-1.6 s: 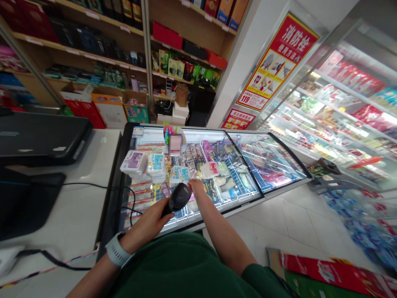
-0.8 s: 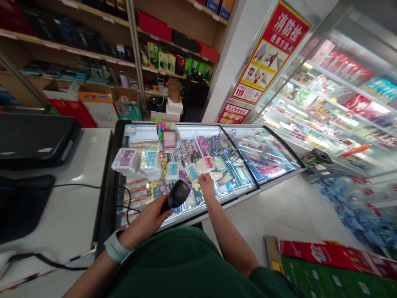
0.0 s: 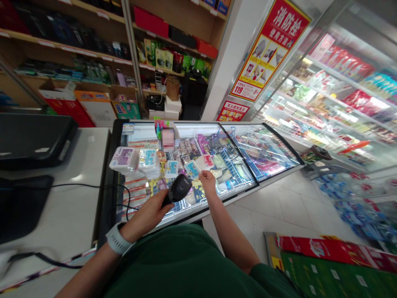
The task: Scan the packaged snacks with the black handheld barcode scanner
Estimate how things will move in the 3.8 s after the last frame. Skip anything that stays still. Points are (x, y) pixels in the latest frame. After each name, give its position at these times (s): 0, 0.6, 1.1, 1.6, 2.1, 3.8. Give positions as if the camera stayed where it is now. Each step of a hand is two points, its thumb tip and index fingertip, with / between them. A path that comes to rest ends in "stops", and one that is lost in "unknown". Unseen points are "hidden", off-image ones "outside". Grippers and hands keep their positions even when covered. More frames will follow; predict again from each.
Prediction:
clear snack pack with blue label: (192, 170) (193, 169) (192, 170) (192, 170) (192, 170) (209, 161)
right hand: (200, 174)/(201, 173) (200, 174)/(201, 173) (200, 175)/(201, 173) (200, 175)/(201, 173) (200, 175)/(201, 173) (215, 164)/(215, 165)

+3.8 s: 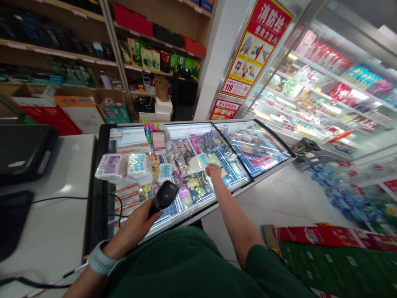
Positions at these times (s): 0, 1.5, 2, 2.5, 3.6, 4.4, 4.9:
black handheld barcode scanner: (165, 196) (150, 200) (148, 200) (153, 197) (173, 191) (175, 190) (170, 190)
clear snack pack with blue label: (165, 171) (165, 171) hidden hidden (194, 168) (194, 168) (199, 163)
left hand: (161, 211)/(161, 201) (148, 216)/(148, 202) (146, 216)/(145, 205) (150, 212)/(151, 202) (170, 206)/(169, 197) (171, 204)/(172, 195) (167, 205)/(167, 195)
right hand: (208, 164)/(209, 164) (171, 174)/(173, 179) unknown

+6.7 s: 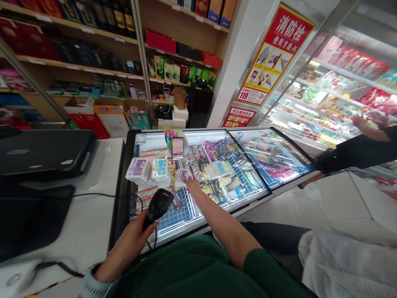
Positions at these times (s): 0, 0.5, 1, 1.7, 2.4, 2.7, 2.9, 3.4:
black handheld barcode scanner: (159, 205) (161, 205) (171, 202) (194, 201) (199, 202) stops
clear snack pack with purple label: (183, 175) hidden hidden (211, 178) stops
left hand: (157, 221)/(157, 209) (160, 221)/(159, 210) (170, 219)/(168, 208) (191, 217)/(189, 205) (196, 217)/(195, 207) (196, 216)/(195, 206) (195, 216)/(194, 206) (195, 215)/(193, 203)

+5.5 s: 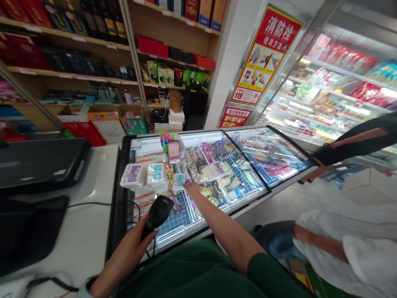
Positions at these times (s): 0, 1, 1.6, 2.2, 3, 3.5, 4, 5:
black handheld barcode scanner: (159, 213) (166, 209) (185, 205) (187, 206) (188, 207) (189, 206) (185, 208) (172, 212)
clear snack pack with blue label: (178, 181) (192, 181) (204, 181) (205, 182) (206, 183) (206, 184) (213, 177) (221, 170)
left hand: (155, 229)/(156, 215) (164, 224)/(164, 214) (183, 221)/(181, 211) (183, 222)/(184, 207) (185, 223)/(184, 209) (186, 223)/(184, 207) (183, 224)/(182, 213) (170, 229)/(168, 216)
right hand: (183, 185)/(187, 190) (199, 184)/(197, 184) (214, 185)/(212, 182) (215, 186)/(213, 183) (215, 186)/(214, 183) (215, 186)/(214, 183) (221, 181)/(220, 179) (227, 172)/(228, 175)

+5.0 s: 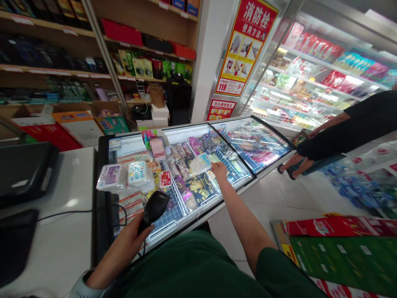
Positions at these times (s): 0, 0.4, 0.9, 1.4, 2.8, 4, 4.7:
black handheld barcode scanner: (155, 208) (151, 210) (146, 210) (142, 211) (146, 207) (169, 203) (169, 203)
clear snack pack with red label: (165, 179) (165, 179) (165, 179) (165, 179) (179, 176) (191, 177) (191, 178)
left hand: (153, 224)/(152, 212) (150, 226)/(149, 218) (145, 226)/(144, 216) (140, 227)/(140, 215) (145, 223)/(145, 213) (165, 221)/(167, 206) (166, 223)/(168, 206)
right hand: (212, 162)/(212, 165) (215, 160)/(208, 162) (208, 156)/(202, 158) unknown

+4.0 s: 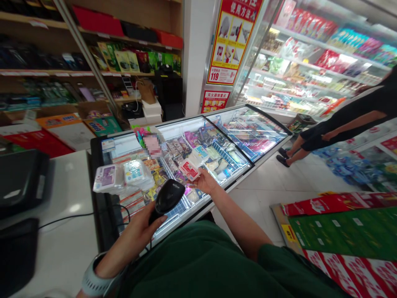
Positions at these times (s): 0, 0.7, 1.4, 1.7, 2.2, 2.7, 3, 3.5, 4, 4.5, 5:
black handheld barcode scanner: (168, 197) (169, 197) (161, 200) (157, 205) (150, 209) (138, 213) (125, 218) (117, 221) (123, 218) (143, 206) (161, 200)
clear snack pack with red label: (189, 171) (190, 172) (193, 164) (204, 150) stops
white snack pack with blue label: (133, 171) (133, 171) (133, 171) (133, 171) (133, 171) (133, 171) (133, 171) (134, 170) (146, 169) (173, 165) (180, 169)
left hand: (166, 215)/(167, 201) (167, 217)/(168, 200) (161, 217)/(160, 204) (157, 222)/(155, 210) (150, 227)/(150, 215) (138, 232)/(139, 216) (127, 236)/(127, 223) (120, 239)/(120, 226) (125, 237)/(126, 223) (144, 225)/(144, 212) (159, 219)/(160, 203)
right hand: (199, 169)/(190, 173) (199, 170)/(191, 175) (201, 165)/(198, 169) (204, 155)/(209, 154) (202, 157)/(207, 153) (174, 166)/(179, 160) (137, 181)/(150, 173) (136, 176)/(146, 177) (153, 169)/(157, 173) (182, 168)/(182, 168) (189, 172)/(189, 170)

